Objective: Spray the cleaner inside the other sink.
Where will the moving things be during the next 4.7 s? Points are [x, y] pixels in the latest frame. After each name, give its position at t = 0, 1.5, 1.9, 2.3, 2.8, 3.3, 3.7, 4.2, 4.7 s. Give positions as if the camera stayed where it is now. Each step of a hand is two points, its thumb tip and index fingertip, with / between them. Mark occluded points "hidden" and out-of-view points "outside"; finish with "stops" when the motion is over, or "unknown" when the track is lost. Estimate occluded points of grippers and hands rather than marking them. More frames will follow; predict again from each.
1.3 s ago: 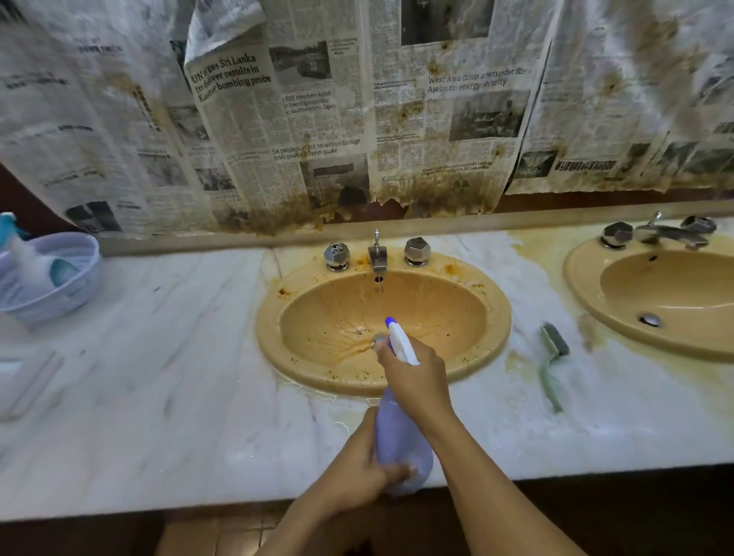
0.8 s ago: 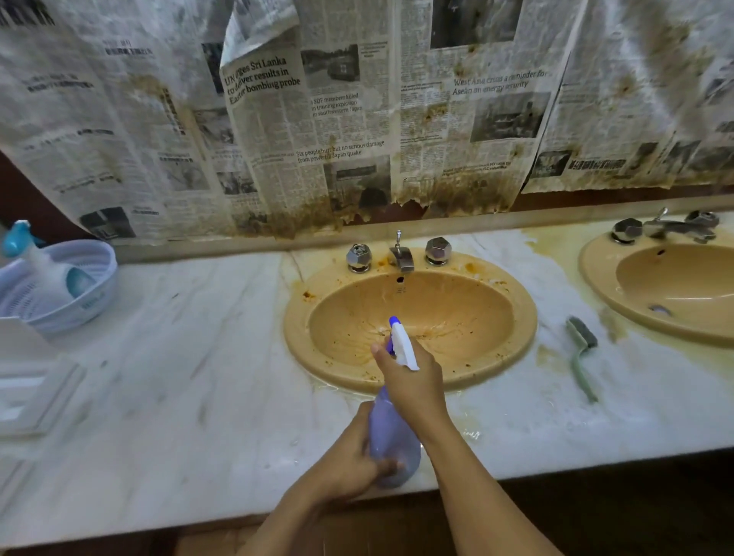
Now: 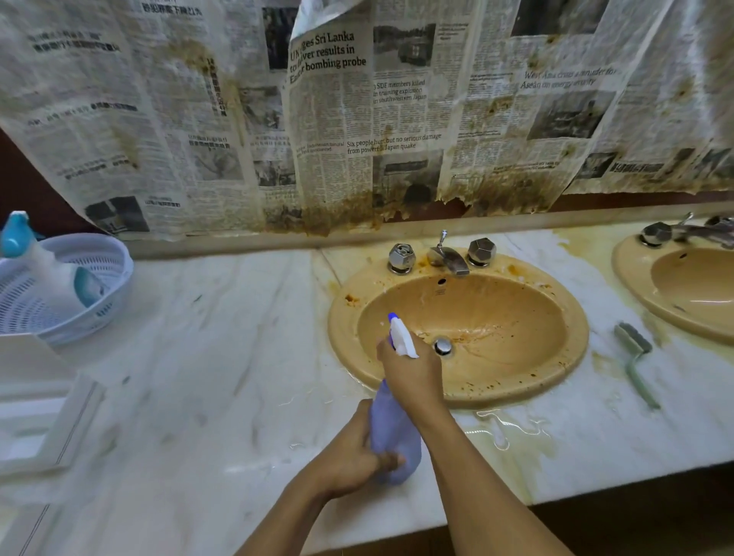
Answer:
purple spray bottle: [395, 420] [431, 369] [446, 350] [455, 347] [517, 341] [526, 331] [508, 343] [499, 347] [497, 347]
left hand: [405, 460]/[386, 401] [441, 395]/[426, 348] [459, 373]/[440, 335] [466, 370]/[447, 334] [530, 361]/[507, 333] [540, 355]/[511, 325] [525, 365]/[499, 326] [514, 372]/[486, 339] [505, 370]/[493, 334]
right hand: [384, 338]/[385, 350] [420, 295]/[420, 303] [434, 280]/[433, 293] [440, 279]/[441, 295] [513, 275]/[513, 278] [524, 270]/[523, 255] [492, 275]/[489, 272] [481, 280]/[490, 285] [482, 276]/[482, 276]

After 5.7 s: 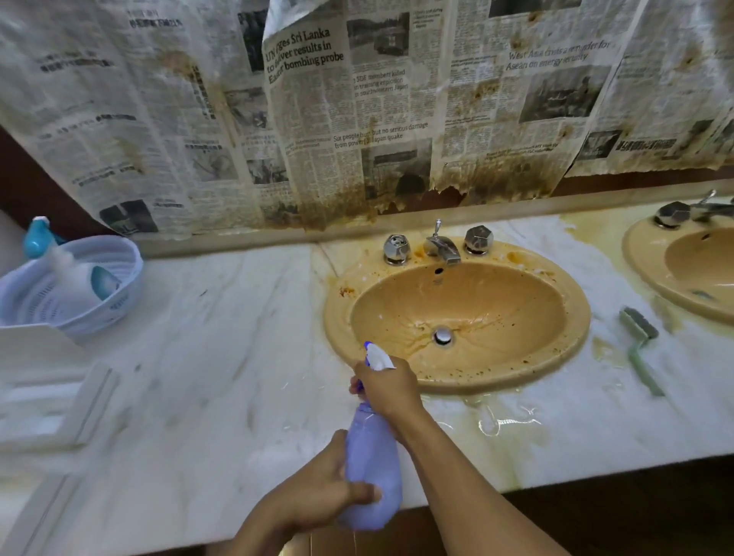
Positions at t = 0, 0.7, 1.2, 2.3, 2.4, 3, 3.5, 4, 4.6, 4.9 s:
purple spray bottle: [372, 452] [387, 506] [424, 515] [525, 505] [534, 497] [581, 481] [588, 481] [650, 485] [667, 469] [663, 446]
left hand: [383, 487]/[372, 426] outside/[382, 493] outside/[420, 485] [544, 543]/[499, 464] [556, 537]/[505, 460] [630, 530]/[550, 454] [612, 521]/[561, 451] [691, 531]/[614, 457] [729, 515]/[638, 455] [692, 483]/[631, 438]
right hand: [359, 367]/[355, 368] [369, 405]/[370, 400] [396, 414]/[401, 400] [493, 407]/[495, 402] [494, 404]/[496, 408] [535, 391]/[541, 393] [554, 386]/[560, 384] [606, 388]/[616, 400] [619, 374]/[618, 379] [628, 361]/[631, 360]

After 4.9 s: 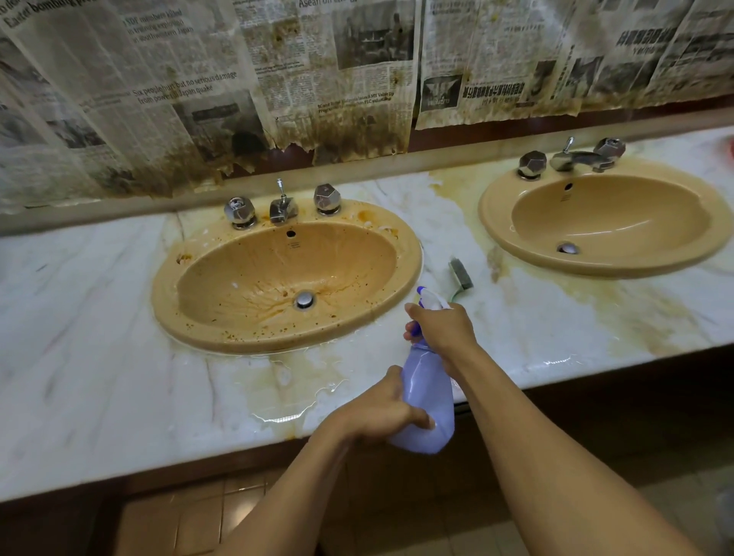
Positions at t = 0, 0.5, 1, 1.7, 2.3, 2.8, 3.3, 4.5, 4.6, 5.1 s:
purple spray bottle: [427, 385] [424, 355] [413, 352] [349, 426] [290, 470] [252, 459] [229, 453] [465, 280] [469, 251] [452, 205]
left hand: [435, 417]/[411, 381] [430, 383]/[415, 351] [415, 385]/[402, 355] [349, 472]/[341, 412] [272, 523]/[278, 446] [228, 508]/[233, 433] [203, 496]/[203, 432] [428, 333]/[425, 294] [411, 307]/[413, 279] [369, 256]/[373, 237]
right hand: [409, 307]/[414, 306] [410, 285]/[413, 277] [400, 266]/[403, 284] [334, 339]/[336, 338] [277, 374]/[282, 383] [220, 372]/[232, 357] [188, 374]/[205, 360] [464, 207]/[464, 212] [469, 173]/[471, 183] [457, 151]/[460, 160]

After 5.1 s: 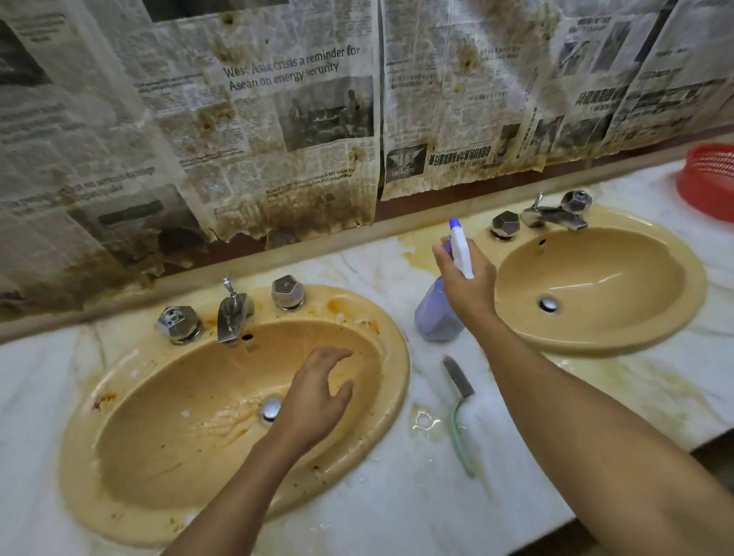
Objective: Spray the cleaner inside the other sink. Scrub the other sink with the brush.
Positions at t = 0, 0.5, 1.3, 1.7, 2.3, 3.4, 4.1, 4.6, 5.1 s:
green scrub brush: [458, 405] [458, 405] [325, 384] [291, 388] [310, 424] [303, 373] [336, 350] [317, 350] [298, 381]
left hand: [351, 379]/[352, 351] [360, 415]/[359, 384] [215, 488]/[206, 461] [71, 488]/[59, 452] [63, 471]/[56, 437] [74, 461]/[69, 423] stops
right hand: [439, 246]/[443, 253] [455, 344]/[487, 324] [337, 391]/[341, 389] [303, 393]/[309, 389] [313, 416]/[314, 416] [310, 365]/[310, 360] [339, 346]/[352, 339] [326, 344]/[323, 341] [305, 377]/[302, 372]

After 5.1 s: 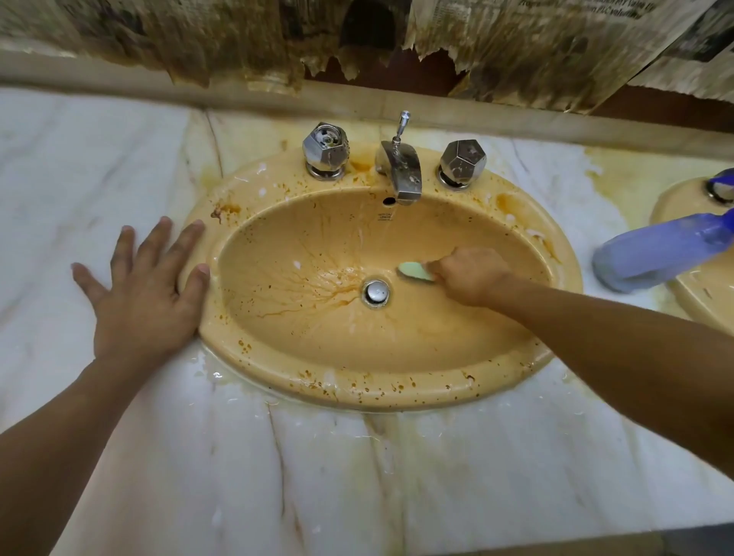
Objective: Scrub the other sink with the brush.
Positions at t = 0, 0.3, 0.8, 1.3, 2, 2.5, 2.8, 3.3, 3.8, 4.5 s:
green scrub brush: [422, 273] [421, 325] [378, 302] [381, 308] [400, 338] [390, 344] [402, 305] [382, 354] [384, 331] [380, 306]
right hand: [439, 272]/[428, 265] [432, 320]/[422, 316] [399, 305]/[379, 288] [397, 308]/[387, 302] [413, 339]/[404, 330] [408, 344]/[399, 339] [417, 306]/[406, 300] [394, 354]/[381, 349] [397, 325]/[386, 322] [403, 307]/[388, 296]

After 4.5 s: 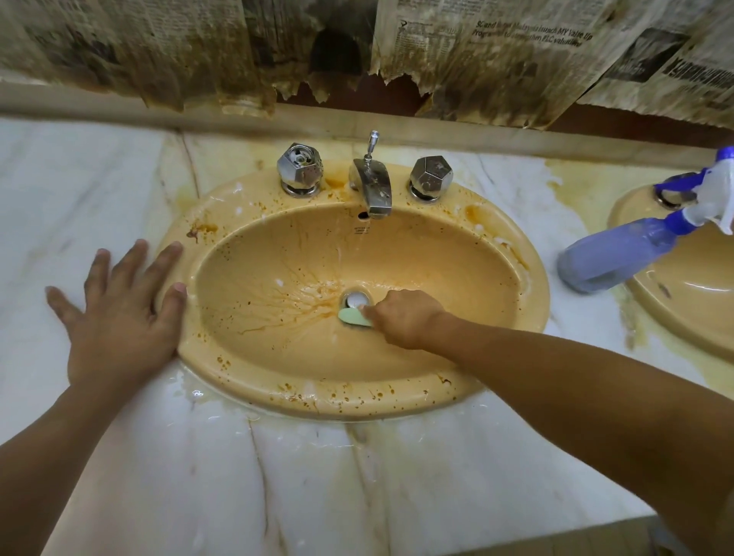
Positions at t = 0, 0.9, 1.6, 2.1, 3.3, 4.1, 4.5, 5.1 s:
green scrub brush: [360, 318] [405, 359] [399, 278] [435, 251] [484, 298] [412, 277] [341, 354] [327, 279]
right hand: [382, 317]/[367, 308] [420, 358]/[417, 358] [420, 274]/[397, 264] [459, 245]/[430, 226] [489, 302]/[501, 304] [435, 279]/[418, 265] [355, 357]/[344, 350] [343, 291]/[335, 268]

